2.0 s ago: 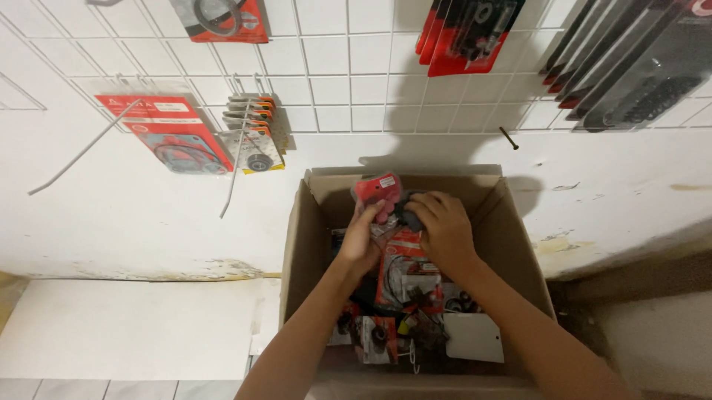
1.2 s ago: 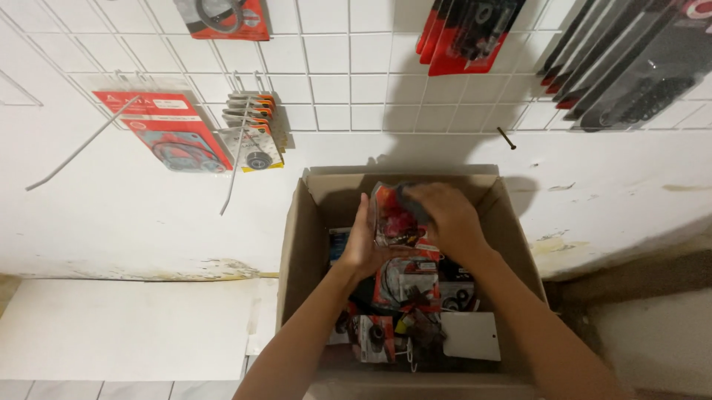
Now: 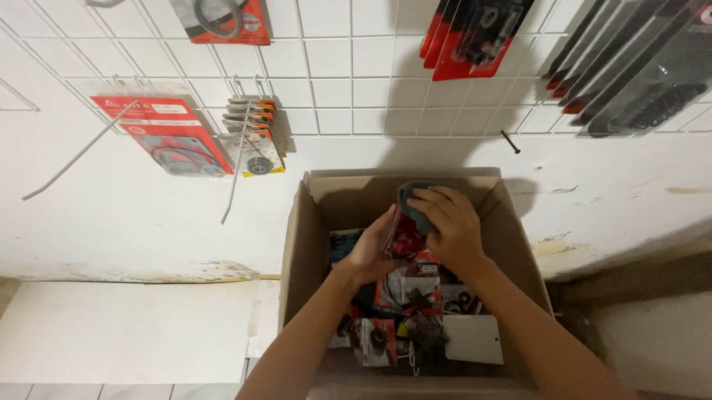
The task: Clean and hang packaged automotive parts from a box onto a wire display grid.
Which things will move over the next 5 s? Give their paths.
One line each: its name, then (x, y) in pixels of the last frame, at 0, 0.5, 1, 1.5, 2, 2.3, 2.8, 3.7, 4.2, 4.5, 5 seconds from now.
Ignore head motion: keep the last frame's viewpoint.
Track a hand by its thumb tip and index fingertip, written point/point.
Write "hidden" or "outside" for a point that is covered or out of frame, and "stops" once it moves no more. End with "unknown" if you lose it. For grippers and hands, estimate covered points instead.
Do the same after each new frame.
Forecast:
red blister pack of pink rollers: (403, 231) (392, 213) (382, 210) (376, 210) (387, 218) (389, 221) (395, 228) (404, 245) (406, 231) (407, 241) (405, 229)
dark gray cleaning cloth: (414, 203) (401, 220) (396, 226) (411, 223) (407, 240) (425, 228) (414, 222) (418, 219) (434, 216) (422, 221) (438, 213)
left hand: (395, 208)/(418, 205) (380, 199)/(407, 208) (357, 189)/(388, 197) (350, 193)/(379, 189) (357, 196)/(383, 190) (359, 186)/(397, 199) (376, 193)/(406, 203) (389, 200)/(410, 210) (390, 200)/(412, 211) (401, 206)/(416, 211) (383, 197)/(405, 205)
right hand: (433, 214)/(404, 202) (401, 240)/(391, 232) (385, 261)/(383, 255) (409, 244)/(395, 240) (413, 256)/(399, 236) (431, 234)/(424, 223) (428, 232)/(412, 210) (424, 228)/(411, 215) (437, 222)/(427, 209) (427, 227)/(415, 212) (440, 221)/(432, 201)

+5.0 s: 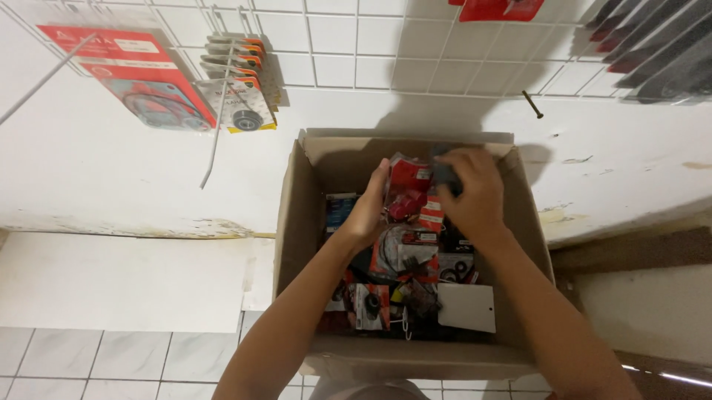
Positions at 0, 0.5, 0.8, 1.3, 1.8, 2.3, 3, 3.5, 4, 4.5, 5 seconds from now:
red blister pack of pink rollers: (407, 189) (407, 203) (407, 200) (403, 188) (401, 186) (389, 175) (381, 168) (378, 168) (394, 189) (394, 188) (388, 182)
dark gray cleaning cloth: (445, 172) (424, 180) (426, 180) (430, 174) (435, 171) (422, 195) (410, 197) (399, 206) (407, 187) (419, 182) (421, 181)
left hand: (385, 152)/(408, 163) (400, 155)/(418, 159) (399, 159)/(415, 160) (397, 160)/(398, 150) (381, 155)/(387, 154) (359, 146)/(382, 157) (345, 151)/(382, 141) (336, 155)/(390, 151) (361, 147)/(415, 157) (364, 142)/(419, 149) (363, 135)/(401, 143)
right hand: (446, 182)/(440, 159) (427, 188)/(421, 163) (425, 185)/(422, 166) (432, 182)/(422, 159) (431, 178)/(429, 159) (417, 199)/(421, 180) (407, 216)/(406, 190) (388, 225)/(377, 202) (403, 209)/(398, 185) (420, 204)/(410, 185) (422, 190)/(417, 177)

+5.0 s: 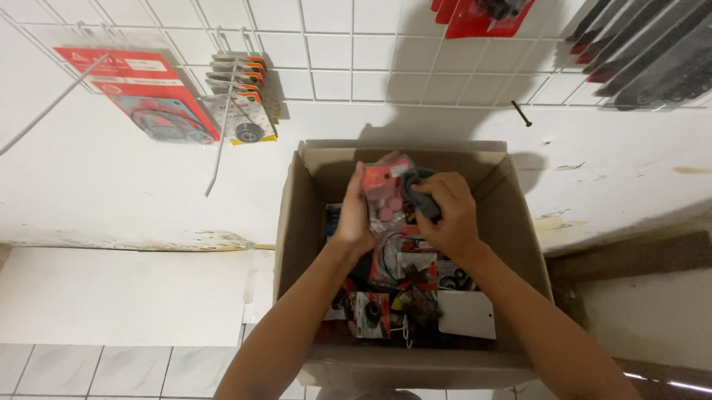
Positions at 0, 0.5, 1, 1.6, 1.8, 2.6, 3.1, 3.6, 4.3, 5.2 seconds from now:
red blister pack of pink rollers: (386, 193) (386, 189) (393, 197) (391, 205) (398, 208) (398, 219) (394, 194) (390, 191) (368, 185) (376, 194)
dark gray cleaning cloth: (418, 192) (420, 199) (412, 202) (411, 193) (416, 193) (413, 193) (435, 176) (444, 184) (410, 198) (417, 194)
left hand: (361, 149)/(398, 156) (354, 154)/(390, 149) (369, 153)/(403, 158) (385, 158)/(392, 162) (383, 177)/(417, 185) (394, 162)/(402, 171) (395, 170)/(397, 185) (391, 163)/(397, 178) (365, 157)/(377, 174) (347, 151)/(388, 166)
right hand: (419, 202)/(414, 189) (412, 214)/(407, 199) (414, 218)/(409, 200) (411, 210)/(404, 188) (415, 202)/(409, 185) (411, 199)/(401, 184) (434, 183)/(427, 157) (436, 191)/(433, 176) (414, 207)/(407, 188) (414, 205)/(407, 190)

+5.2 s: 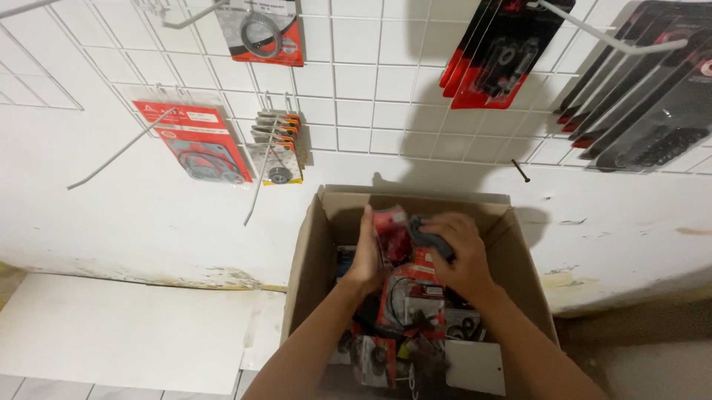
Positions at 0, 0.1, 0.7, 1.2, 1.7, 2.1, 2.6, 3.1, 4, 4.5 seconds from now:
red blister pack of pink rollers: (392, 236) (399, 241) (398, 234) (392, 240) (400, 250) (407, 248) (411, 249) (406, 255) (406, 245) (385, 228)
dark gray cleaning cloth: (429, 238) (418, 238) (404, 254) (404, 236) (415, 233) (431, 228) (440, 230) (431, 234) (435, 238) (424, 232)
left hand: (368, 196)/(403, 211) (379, 194)/(409, 214) (385, 210)/(412, 233) (394, 214)/(418, 237) (393, 212)/(423, 239) (392, 207)/(420, 231) (400, 210)/(414, 223) (394, 205)/(414, 222) (399, 202)/(407, 218) (361, 193)/(400, 203)
right hand: (426, 248)/(420, 233) (422, 256)/(412, 238) (398, 289)/(387, 275) (403, 284)/(390, 264) (411, 271)/(405, 253) (426, 252)/(422, 237) (431, 242)/(426, 225) (418, 245)/(411, 232) (423, 248)/(420, 238) (410, 272)/(403, 258)

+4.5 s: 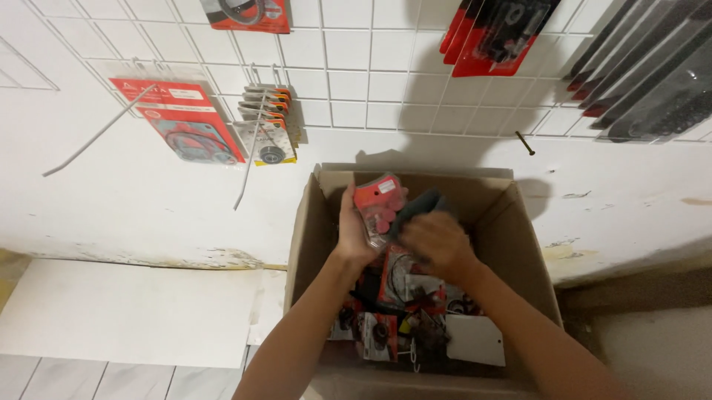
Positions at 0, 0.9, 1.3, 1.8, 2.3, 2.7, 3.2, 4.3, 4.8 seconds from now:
red blister pack of pink rollers: (379, 207) (403, 219) (378, 203) (392, 198) (442, 182) hidden hidden hidden hidden
dark gray cleaning cloth: (416, 214) (435, 204) (431, 248) (419, 327) stops
left hand: (353, 171)/(394, 181) (399, 182)/(408, 192) (370, 169)/(385, 179) (384, 175)/(389, 182) (401, 171)/(407, 163) unknown
right hand: (406, 252)/(398, 237) (430, 215)/(422, 198) (423, 215)/(422, 213) (428, 192)/(416, 192) (473, 180)/(466, 169) outside unknown

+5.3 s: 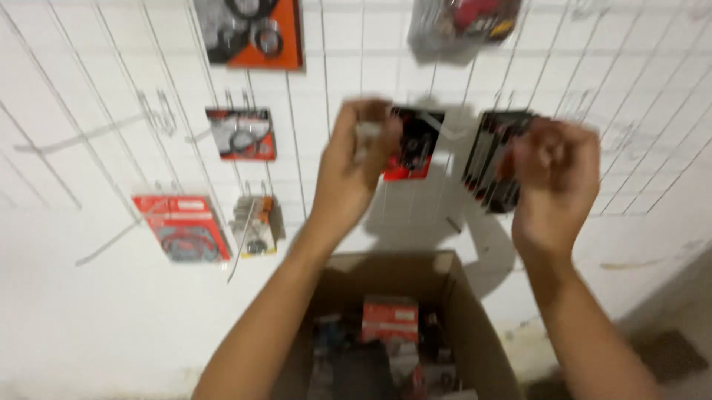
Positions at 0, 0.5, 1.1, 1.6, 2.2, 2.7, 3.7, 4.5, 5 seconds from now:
dark gray cleaning cloth: (362, 369) (375, 397) (392, 360) (385, 377) (375, 313) (352, 320) (356, 350) (350, 327) (370, 311)
large red gasket package: (389, 328) (389, 328) (376, 355) (371, 354) (336, 343) stops
small black, white and orange seal packet: hidden hidden hidden hidden (343, 336) (339, 322) (337, 310) (332, 317) (337, 319)
left hand: (395, 128)/(392, 107) (367, 321)/(364, 309) (353, 384)/(358, 391) outside (340, 345)/(316, 341) (330, 311)/(357, 304) (310, 289)/(344, 295) (311, 297)/(340, 304) (311, 290)/(328, 303)
right hand: (522, 144)/(539, 128) (393, 389)/(376, 371) (412, 374)/(397, 337) (404, 389)/(386, 359) (386, 327)/(394, 293) (361, 364)/(354, 319) (376, 377)/(362, 350) (357, 367)/(346, 332) (376, 325)/(374, 300)

